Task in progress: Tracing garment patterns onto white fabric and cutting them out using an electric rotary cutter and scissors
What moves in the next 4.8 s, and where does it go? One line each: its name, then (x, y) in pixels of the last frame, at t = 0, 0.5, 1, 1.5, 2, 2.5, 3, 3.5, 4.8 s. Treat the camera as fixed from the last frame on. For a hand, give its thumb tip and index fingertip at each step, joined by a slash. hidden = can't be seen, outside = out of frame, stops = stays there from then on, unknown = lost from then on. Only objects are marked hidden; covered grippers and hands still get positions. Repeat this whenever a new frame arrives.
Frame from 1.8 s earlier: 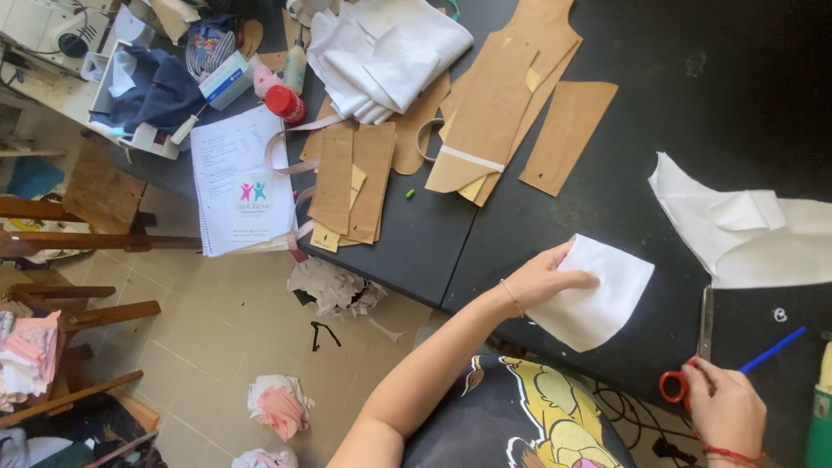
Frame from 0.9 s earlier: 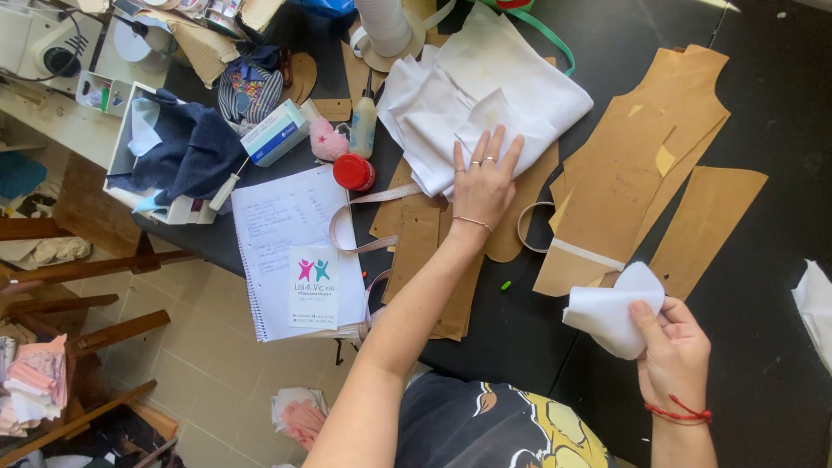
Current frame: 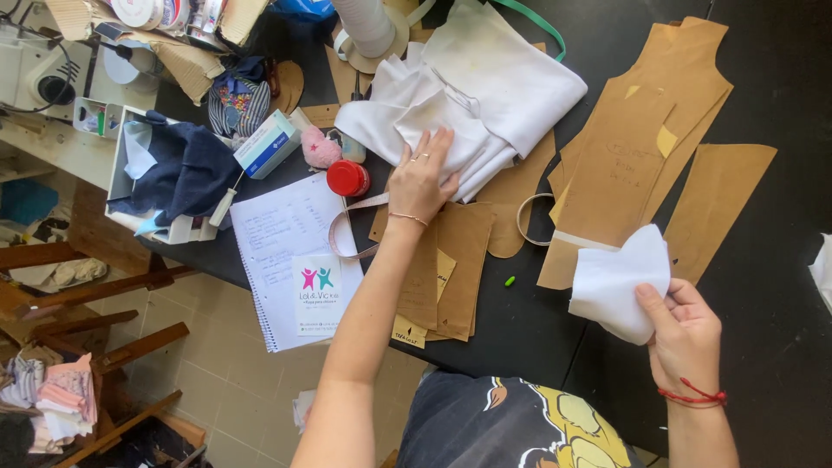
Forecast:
small folded white fabric piece: (621, 286) (621, 294) (607, 292) (607, 297) (606, 297) (604, 296) (614, 298) (618, 292) (725, 309)
stack of cut white fabric pieces: (413, 120) (384, 97) (413, 120) (338, 73) (414, 120) (409, 115) (403, 85) (439, 269) (421, 250)
large white fabric piece: hidden (475, 166) (475, 166) (475, 166) (475, 166) (475, 166) (475, 166) (475, 166) (500, 170)
left hand: (450, 171)/(449, 132) (363, 120)/(355, 119) (475, 171)/(463, 162) (345, 115)/(355, 120) (437, 143)/(434, 144) (436, 147)/(429, 146) (380, 127)/(384, 115) (440, 211)/(443, 206) (539, 239)/(534, 215)
right hand: (644, 289)/(650, 282) (643, 296)/(649, 286) (629, 293)/(633, 284) (630, 299)/(634, 292) (628, 300)/(633, 293) (625, 296)/(629, 289) (636, 304)/(641, 300) (640, 294)/(646, 284) (769, 296)/(784, 279)

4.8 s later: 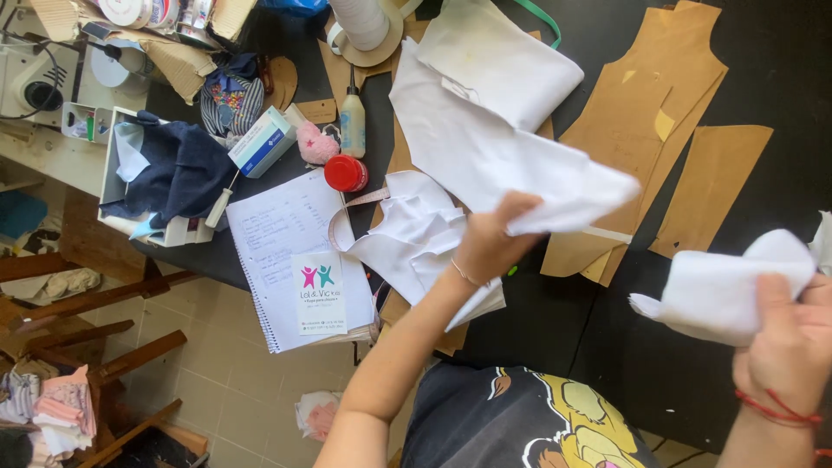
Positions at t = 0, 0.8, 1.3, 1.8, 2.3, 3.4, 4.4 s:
large white fabric piece: (501, 156) (516, 196) (513, 169) outside hidden hidden hidden
small white fabric scrap: hidden hidden hidden hidden outside (759, 451) hidden
left hand: (540, 228)/(534, 204) (537, 266)/(547, 228) (508, 232)/(523, 191) (459, 1)/outside (720, 300)/(748, 288) (694, 437)/(638, 378) outside
right hand: (772, 276)/(786, 258) (604, 275)/(584, 230) (568, 245)/(568, 218) (638, 294)/(628, 278) (740, 357)/(731, 335) outside outside

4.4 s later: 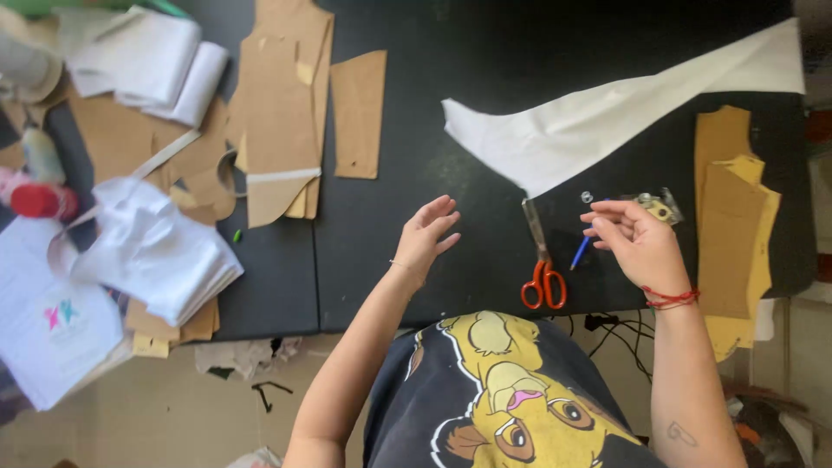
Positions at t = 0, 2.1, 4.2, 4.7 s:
long white fabric strip: (618, 114) (447, 129) (445, 177) (397, 197)
left hand: (453, 215)/(449, 197) (285, 303)/(293, 277) (314, 273)/(300, 276) (308, 284)/(295, 290)
right hand: (597, 221)/(592, 211) (528, 7)/(534, 23) unknown

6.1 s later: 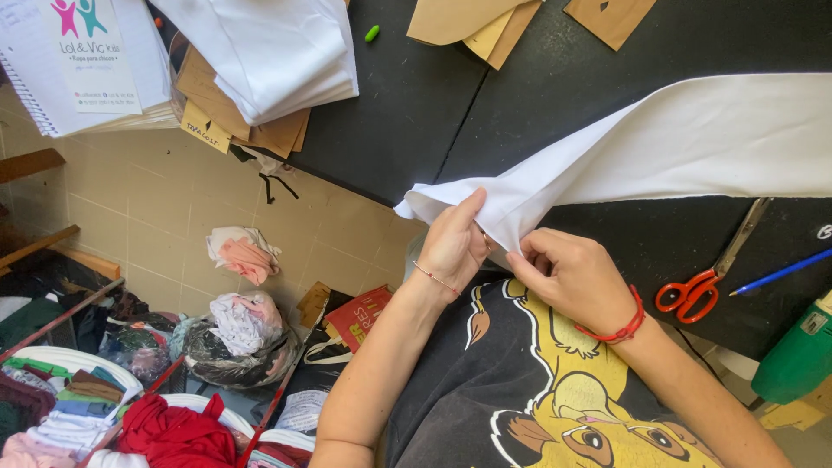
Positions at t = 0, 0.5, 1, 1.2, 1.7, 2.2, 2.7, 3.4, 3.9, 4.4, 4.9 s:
long white fabric strip: (657, 146) (651, 145) (696, 148) (725, 163) (701, 178) (708, 167) (743, 118) (782, 136) outside outside outside
left hand: (477, 195)/(496, 208) (472, 188)/(507, 200) (500, 223)/(504, 211) (515, 211)/(524, 201) (505, 182)/(524, 180) (482, 162)/(526, 162) (400, 111)/(474, 109) (472, 166)/(428, 146) (601, 207)/(567, 150) (748, 276)/(778, 238) (749, 149)/(761, 138)
right hand: (512, 258)/(527, 268) (508, 257)/(524, 268) (503, 263)/(522, 274) (502, 278)/(522, 288) (533, 291)/(556, 303) (535, 294)/(561, 306) (588, 255)/(584, 236) (678, 192)/(683, 174) (785, 196)/(717, 158) outside outside

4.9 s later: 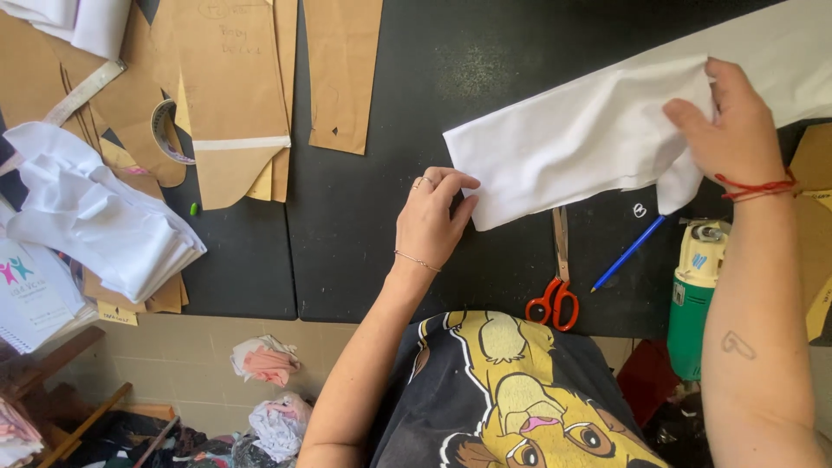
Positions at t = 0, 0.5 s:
left hand: (470, 196)/(471, 187) (454, 141)/(451, 130)
right hand: (677, 103)/(699, 76) (715, 90)/(721, 70)

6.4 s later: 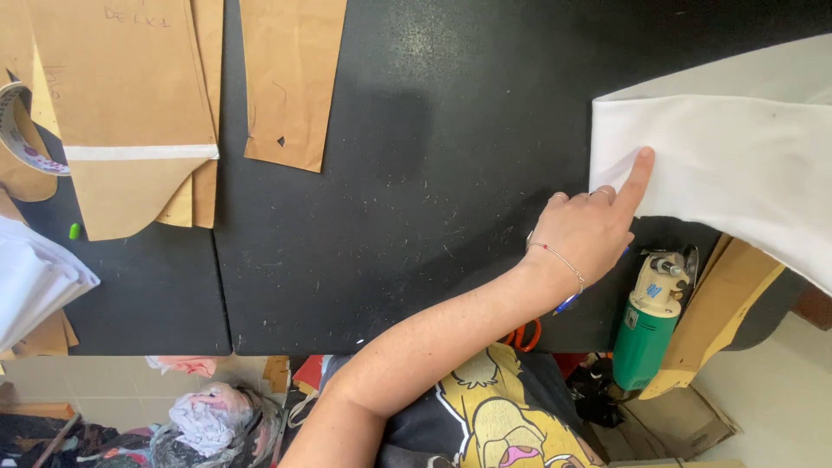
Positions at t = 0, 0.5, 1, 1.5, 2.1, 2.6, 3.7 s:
long white fabric strip: (728, 149) (625, 161) (448, 227) (493, 239) (471, 237) (421, 254) (609, 209)
left hand: (625, 237)/(643, 158) (433, 250)/(482, 243) (195, 329)/(177, 298) (225, 328)/(138, 303) (198, 321)/(184, 313) (202, 325)/(186, 321) (321, 291)/(311, 284)

